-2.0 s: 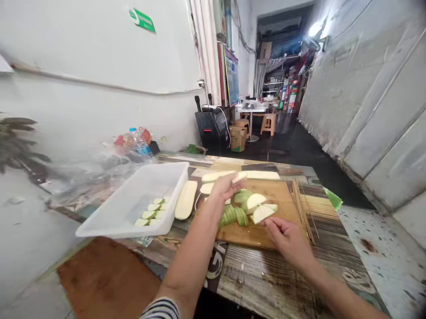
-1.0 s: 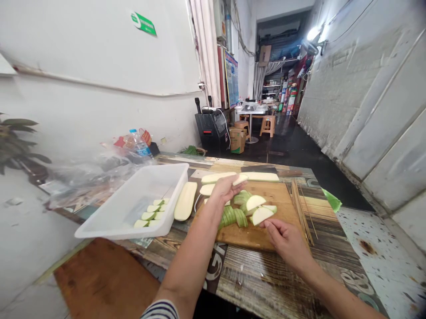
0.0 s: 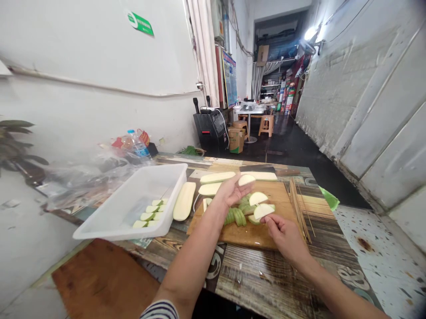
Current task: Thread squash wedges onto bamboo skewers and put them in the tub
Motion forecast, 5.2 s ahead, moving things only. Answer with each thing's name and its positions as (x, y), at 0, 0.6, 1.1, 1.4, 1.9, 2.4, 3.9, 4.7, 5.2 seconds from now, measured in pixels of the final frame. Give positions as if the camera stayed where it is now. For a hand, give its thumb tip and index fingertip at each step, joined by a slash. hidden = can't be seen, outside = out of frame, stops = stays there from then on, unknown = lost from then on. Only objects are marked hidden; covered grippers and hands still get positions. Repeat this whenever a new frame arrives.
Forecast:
bamboo skewer with squash wedges: (260, 205) (258, 207) (260, 207) (260, 206) (259, 205) (260, 203) (263, 193) (259, 199) (256, 202)
half-moon squash wedge: (246, 179) (243, 180) (247, 181) (247, 182) (248, 182) (252, 186) (257, 182) (250, 185) (248, 186)
left hand: (244, 174)/(245, 176) (241, 176)/(243, 174) (245, 178)/(247, 177) (245, 179)/(247, 178) (244, 179)/(246, 178) (250, 184)/(253, 182) (271, 196)/(270, 194) (257, 184)/(258, 188) (246, 174)/(250, 178)
right hand: (265, 219)/(260, 226) (263, 220)/(258, 226) (265, 218)/(259, 222) (264, 219)/(261, 228) (263, 215)/(259, 221) (266, 217)/(261, 221) (270, 212)/(265, 218) (266, 217)/(259, 221) (265, 217)/(259, 227)

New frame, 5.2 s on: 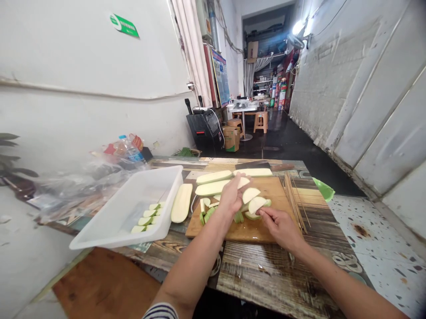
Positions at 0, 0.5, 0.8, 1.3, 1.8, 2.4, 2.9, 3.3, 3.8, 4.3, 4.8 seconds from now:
bamboo skewer with squash wedges: (252, 198) (255, 195) (259, 190) (291, 170) (289, 171) (273, 178) (252, 196) (251, 197) (253, 197) (254, 196) (258, 193)
half-moon squash wedge: (243, 183) (248, 184) (252, 180) (289, 160) (287, 161) (268, 168) (245, 187) (244, 189) (245, 188) (247, 188) (251, 185)
half-moon squash wedge: hidden hidden hidden hidden hidden (254, 179) (230, 169) (231, 171) (233, 172) (237, 174) (237, 173)
left hand: (240, 171)/(245, 174) (245, 173)/(251, 176) (258, 182)/(261, 182) (266, 197)/(266, 192) (263, 201)/(266, 196) (250, 178)/(255, 176) (227, 169)/(228, 168) (229, 170)/(230, 170) (231, 172)/(232, 171) (235, 173)/(237, 173) (236, 173)/(238, 173)
right hand: (261, 212)/(257, 222) (263, 209)/(259, 217) (266, 206)/(263, 216) (293, 188)/(286, 191) (292, 190)/(283, 191) (279, 200)/(271, 202) (261, 215)/(259, 222) (262, 214)/(257, 221) (263, 214)/(258, 222) (263, 211)/(256, 218) (269, 211)/(267, 216)

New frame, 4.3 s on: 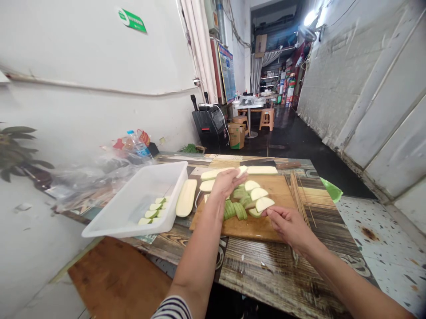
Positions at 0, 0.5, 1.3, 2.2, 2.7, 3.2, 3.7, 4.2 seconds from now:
right hand: (267, 209)/(260, 216) (274, 210)/(271, 214) (263, 212)/(259, 219) (263, 208)/(256, 214) (265, 213)/(262, 220) (262, 210)/(259, 217) (263, 209)/(259, 215) (267, 209)/(264, 213)

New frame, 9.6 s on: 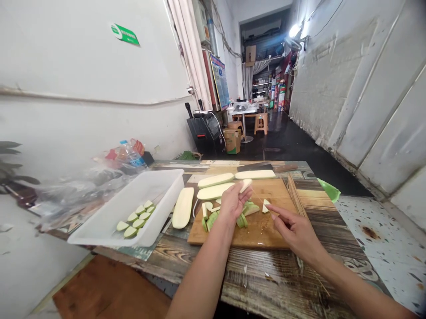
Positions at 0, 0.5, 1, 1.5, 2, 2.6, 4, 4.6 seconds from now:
thin bamboo skewer: (264, 204) (263, 207) (262, 210) (259, 213) (260, 214) (262, 210) (260, 205) (260, 207)
right hand: (273, 217)/(266, 207) (272, 219)/(264, 211) (268, 220)/(262, 221) (261, 217)/(257, 220) (263, 215)/(257, 220) (264, 216)/(261, 223) (262, 209)/(258, 213) (263, 214)/(259, 221)

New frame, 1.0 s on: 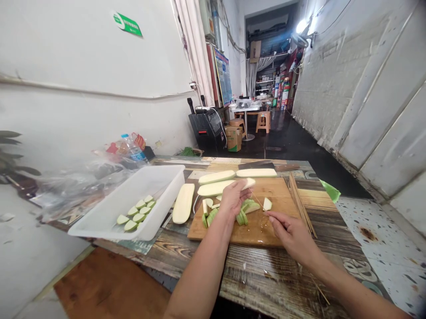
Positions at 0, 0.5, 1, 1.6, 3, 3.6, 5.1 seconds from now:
thin bamboo skewer: (264, 208) (260, 212) (261, 212) (263, 209) (262, 203) (261, 206) (290, 191)
half-moon squash wedge: (248, 183) (249, 184) (249, 184) (251, 184) (252, 185) (245, 179) (289, 184)
left hand: (247, 180)/(248, 181) (247, 181)/(247, 182) (248, 182)/(249, 182) (250, 182)/(250, 183) (248, 183)/(249, 183) (242, 177)/(245, 178) (261, 208)/(278, 202)
right hand: (269, 218)/(263, 220) (262, 216)/(257, 218) (265, 214)/(258, 219) (265, 215)/(262, 221) (263, 208)/(259, 212) (265, 213)/(260, 220) (291, 194)/(283, 197)

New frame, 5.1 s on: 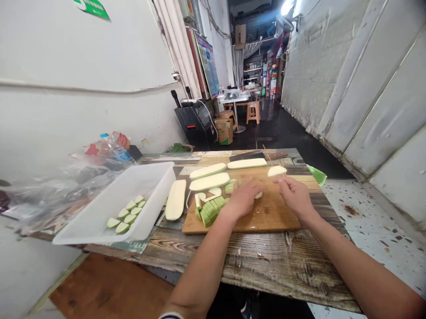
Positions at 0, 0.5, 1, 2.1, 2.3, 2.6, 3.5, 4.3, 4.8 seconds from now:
thin bamboo skewer: (278, 178) (280, 179) (263, 192) (256, 202) stops
half-moon squash wedge: (277, 171) (278, 172) (259, 186) (254, 196) stops
left hand: (252, 197)/(269, 189) (246, 197)/(252, 197) (229, 169)/(230, 168) (223, 171)/(222, 168) (223, 170)/(221, 168) (223, 170)/(221, 167) (222, 170)/(220, 167) (225, 170)/(222, 167) (229, 168)/(229, 169)
right hand: (279, 181)/(273, 184) (281, 181)/(274, 184) (266, 198)/(259, 201) (260, 205)/(254, 208) (261, 205)/(254, 208) (260, 206)/(255, 211) stops

